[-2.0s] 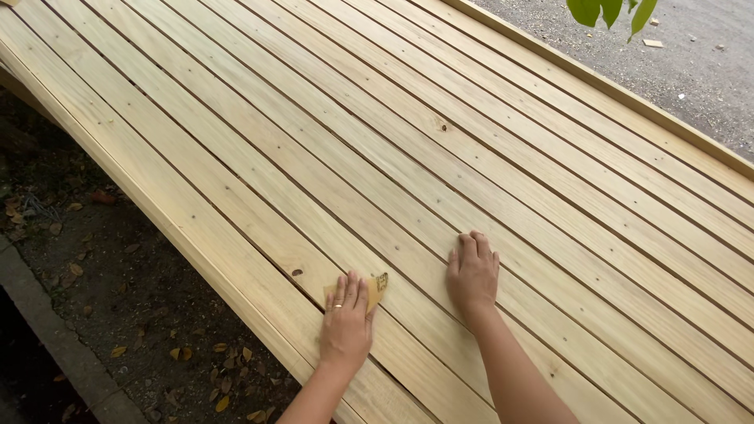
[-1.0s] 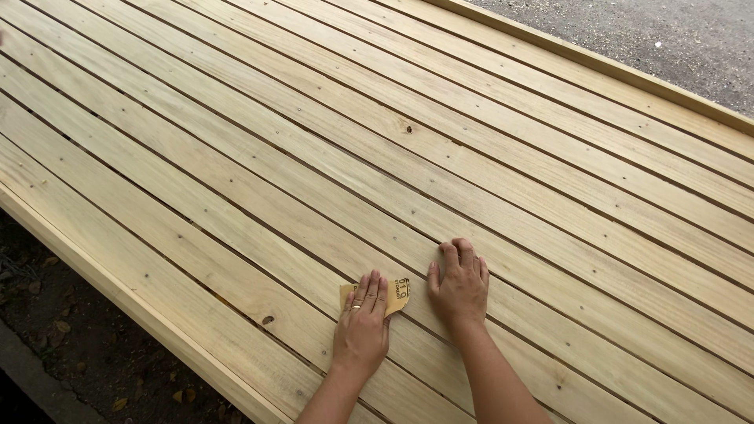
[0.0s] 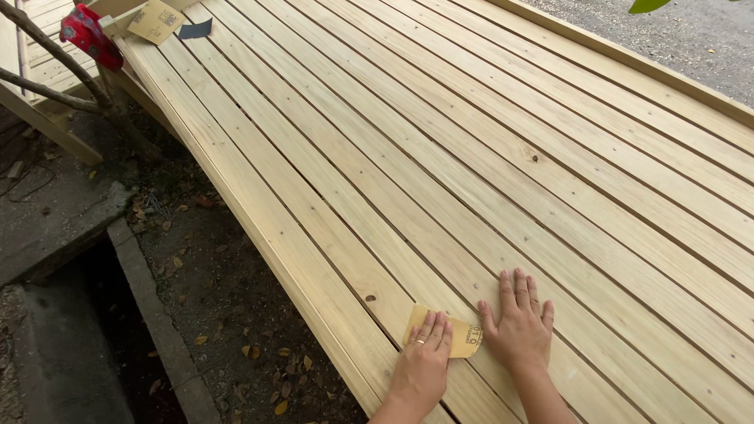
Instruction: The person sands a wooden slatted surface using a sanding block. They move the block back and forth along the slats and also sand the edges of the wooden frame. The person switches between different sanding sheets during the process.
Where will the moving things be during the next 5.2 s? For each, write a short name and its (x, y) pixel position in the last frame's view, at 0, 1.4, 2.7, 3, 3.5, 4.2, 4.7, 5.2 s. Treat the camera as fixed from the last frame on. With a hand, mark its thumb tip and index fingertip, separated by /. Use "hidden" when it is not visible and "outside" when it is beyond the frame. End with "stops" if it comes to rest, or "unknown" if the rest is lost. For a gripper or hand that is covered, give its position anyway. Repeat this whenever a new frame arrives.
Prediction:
small sandpaper piece with tan backing and dark grit: (443, 332) (359, 306) (371, 248) (380, 255) (445, 331) (485, 340) (440, 351) (419, 291)
left hand: (440, 345)/(443, 317) (383, 314)/(363, 288) (390, 251)/(377, 232) (400, 263)/(391, 242) (452, 346)/(456, 318) (473, 348)/(476, 347) (352, 312)/(325, 285) (355, 299)/(337, 268)
right hand: (481, 302)/(507, 270) (489, 305)/(512, 274) (491, 300)/(515, 269) (492, 300)/(514, 269) (504, 296)/(515, 272) (534, 312)/(502, 300) (425, 365)/(412, 336) (397, 310)/(394, 283)

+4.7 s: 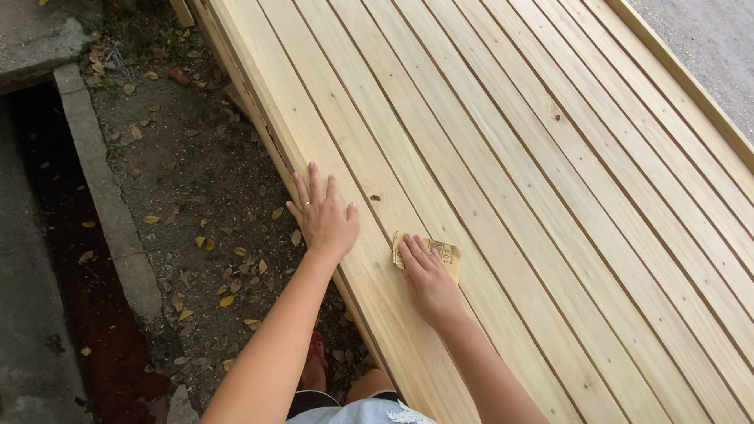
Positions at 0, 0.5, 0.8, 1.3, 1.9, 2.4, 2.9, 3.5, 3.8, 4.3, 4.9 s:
small sandpaper piece with tan backing and dark grit: (426, 256) (417, 205) (422, 290) (412, 280) (370, 182) (396, 228) (402, 247) (366, 140) (424, 268) (372, 149) (354, 127)
left hand: (351, 205)/(331, 173) (356, 195)/(344, 162) (336, 167)/(313, 138) (332, 163)/(319, 141) (328, 146)/(298, 126) (335, 143)/(315, 118) (337, 146)/(300, 119) (337, 153)/(309, 129) (339, 159)/(307, 129) (336, 153)/(310, 123) (334, 149)/(308, 125)
right hand: (409, 265)/(405, 237) (392, 216)/(394, 192) (405, 308)/(395, 278) (404, 306)/(389, 277) (355, 202)/(335, 185) (396, 250)/(370, 233) (397, 268)/(378, 243) (345, 158)/(341, 133) (401, 288)/(400, 255) (345, 153)/(346, 129) (327, 139)/(322, 118)

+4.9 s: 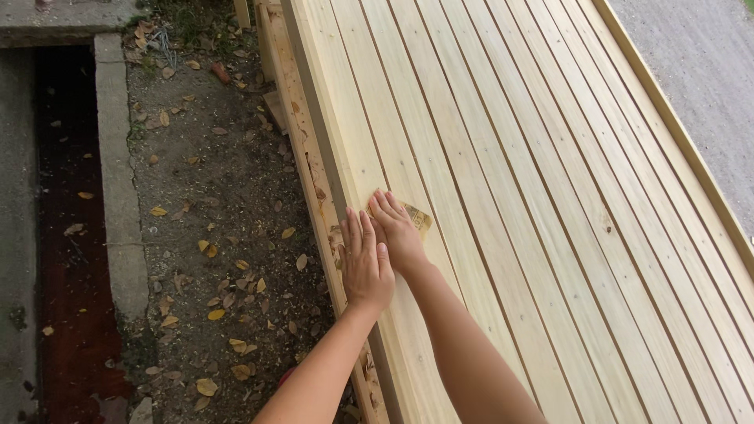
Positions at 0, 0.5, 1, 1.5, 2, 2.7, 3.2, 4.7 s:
small sandpaper piece with tan backing and dark grit: (403, 218) (421, 298) (381, 164) (356, 83) (353, 53) (351, 55) (377, 58) (405, 129)
left hand: (381, 241)/(359, 210) (385, 249)/(357, 215) (324, 143)/(306, 120) (315, 27)/outside (325, 22)/(340, 19) (324, 20)/(329, 10) (345, 39)/(348, 5) (357, 76)/(354, 38)
right hand: (373, 224)/(372, 200) (398, 313)/(386, 284) (358, 176)/(348, 152) (331, 92)/(323, 69) (338, 60)/(329, 40) (332, 58)/(333, 45) (359, 63)/(359, 45) (382, 120)/(392, 107)

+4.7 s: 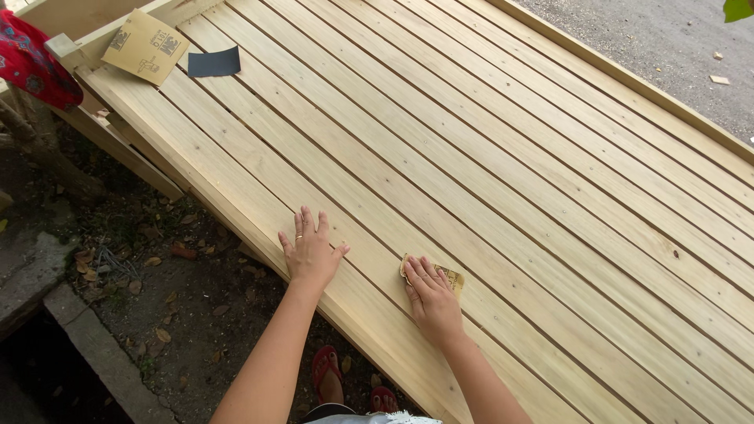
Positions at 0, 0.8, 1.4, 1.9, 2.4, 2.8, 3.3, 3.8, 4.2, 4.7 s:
small sandpaper piece with tan backing and dark grit: (432, 279) (433, 278) (434, 281) (369, 238) (421, 280) (443, 293) (454, 305) (446, 302) (442, 309) (408, 290)
left hand: (348, 247)/(319, 211) (349, 276)/(343, 248) (358, 281)/(349, 263) (293, 235)/(246, 232) (280, 239)/(239, 236) (281, 233)/(237, 229) (282, 231)/(237, 228) (283, 238)/(237, 234) (285, 240)/(239, 235) (287, 242)/(239, 237)
right hand: (406, 284)/(404, 261) (405, 283)/(405, 260) (404, 287)/(404, 265) (342, 247)/(340, 226) (401, 295)/(392, 271) (422, 310)/(415, 284) (431, 316)/(423, 291) (425, 316)/(420, 291) (417, 323)/(413, 297) (385, 308)/(378, 282)

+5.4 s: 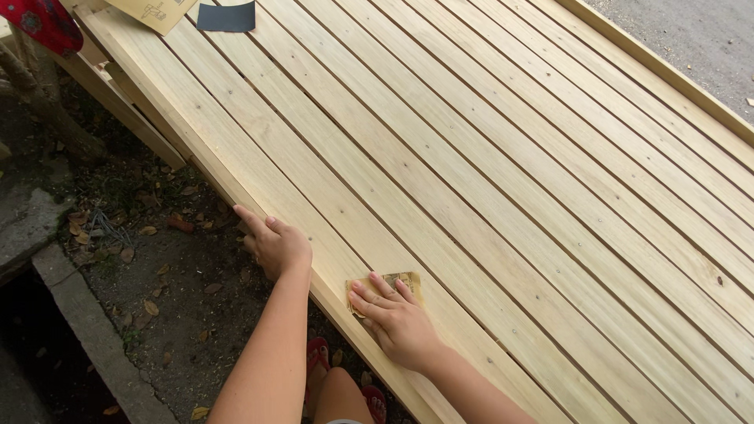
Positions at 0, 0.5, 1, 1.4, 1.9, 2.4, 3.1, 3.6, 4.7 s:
small sandpaper piece with tan backing and dark grit: (384, 294) (411, 327) (371, 266) (502, 398) outside (534, 388) (513, 406) (491, 342) (511, 361)
left hand: (268, 220)/(234, 209) (266, 219)/(231, 208) (325, 233)/(293, 197) (432, 337)/(426, 292) (419, 341)/(411, 299) (421, 341)/(412, 300) (429, 329)/(427, 303) (479, 369)/(469, 316) (488, 338)/(489, 333)
right hand: (366, 321)/(349, 294) (398, 354)/(374, 331) (342, 293)/(329, 276) (479, 418)/(466, 381) outside/(526, 398) (504, 397)/(496, 361) outside/(476, 389) (488, 365)/(502, 314) (522, 379)/(529, 382)

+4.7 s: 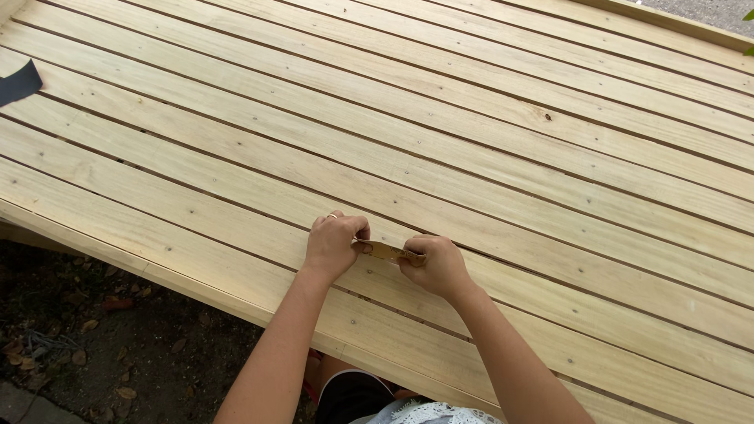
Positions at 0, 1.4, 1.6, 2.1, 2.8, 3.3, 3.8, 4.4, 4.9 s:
small sandpaper piece with tan backing and dark grit: (388, 251) (372, 241) (366, 237) (370, 241) (368, 238) (374, 245) (365, 238) (372, 239) (386, 193)
left hand: (365, 243)/(362, 238) (326, 235)/(301, 209) (323, 232)/(301, 206) stops
right hand: (400, 260)/(407, 260) (395, 244)/(389, 216) (381, 251)/(389, 237) (370, 244)/(380, 241) (368, 240)/(383, 239) (372, 244)/(386, 242) (366, 244)/(379, 241) (364, 242)/(381, 239) (382, 198)/(399, 199)

